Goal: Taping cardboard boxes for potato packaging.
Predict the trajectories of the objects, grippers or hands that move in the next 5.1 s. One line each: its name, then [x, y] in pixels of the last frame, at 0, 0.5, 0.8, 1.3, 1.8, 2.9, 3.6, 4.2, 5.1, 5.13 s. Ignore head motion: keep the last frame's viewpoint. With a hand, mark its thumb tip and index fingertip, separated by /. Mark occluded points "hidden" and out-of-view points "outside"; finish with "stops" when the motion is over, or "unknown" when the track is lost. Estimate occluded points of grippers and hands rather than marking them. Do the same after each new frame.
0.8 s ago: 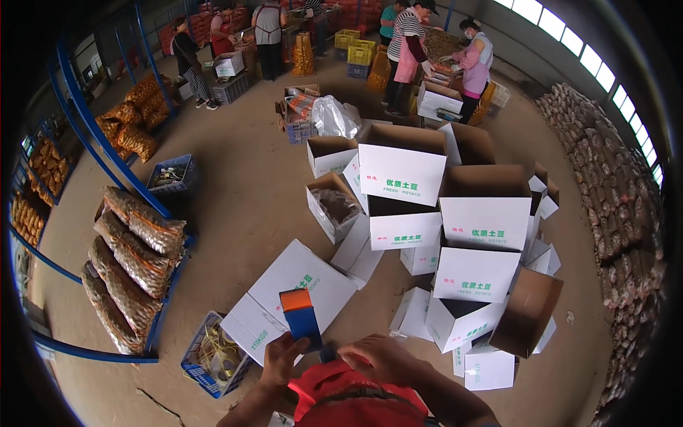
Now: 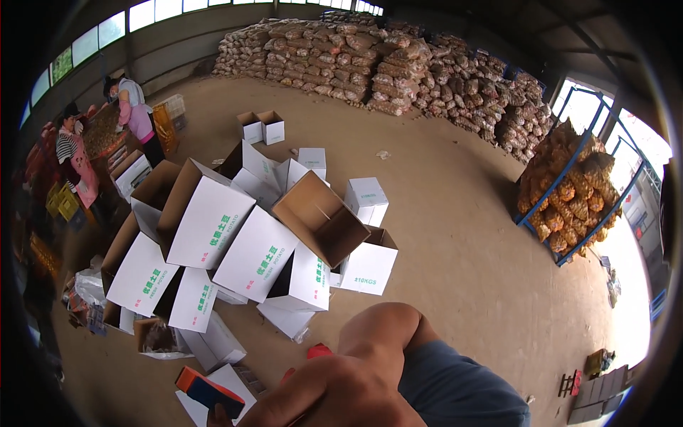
blue and orange tape dispenser: [210, 393] [217, 394] [218, 398] [224, 400] [224, 403] [235, 410] [237, 406] outside outside outside
left hand: [219, 406]/[222, 401] [225, 406]/[232, 404] [227, 410]/[233, 408] [233, 412]/[239, 409] [233, 411]/[242, 411] [248, 419]/[253, 419] [249, 414]/[254, 410] outside outside outside
right hand: outside outside outside outside [443, 373]/outside unknown

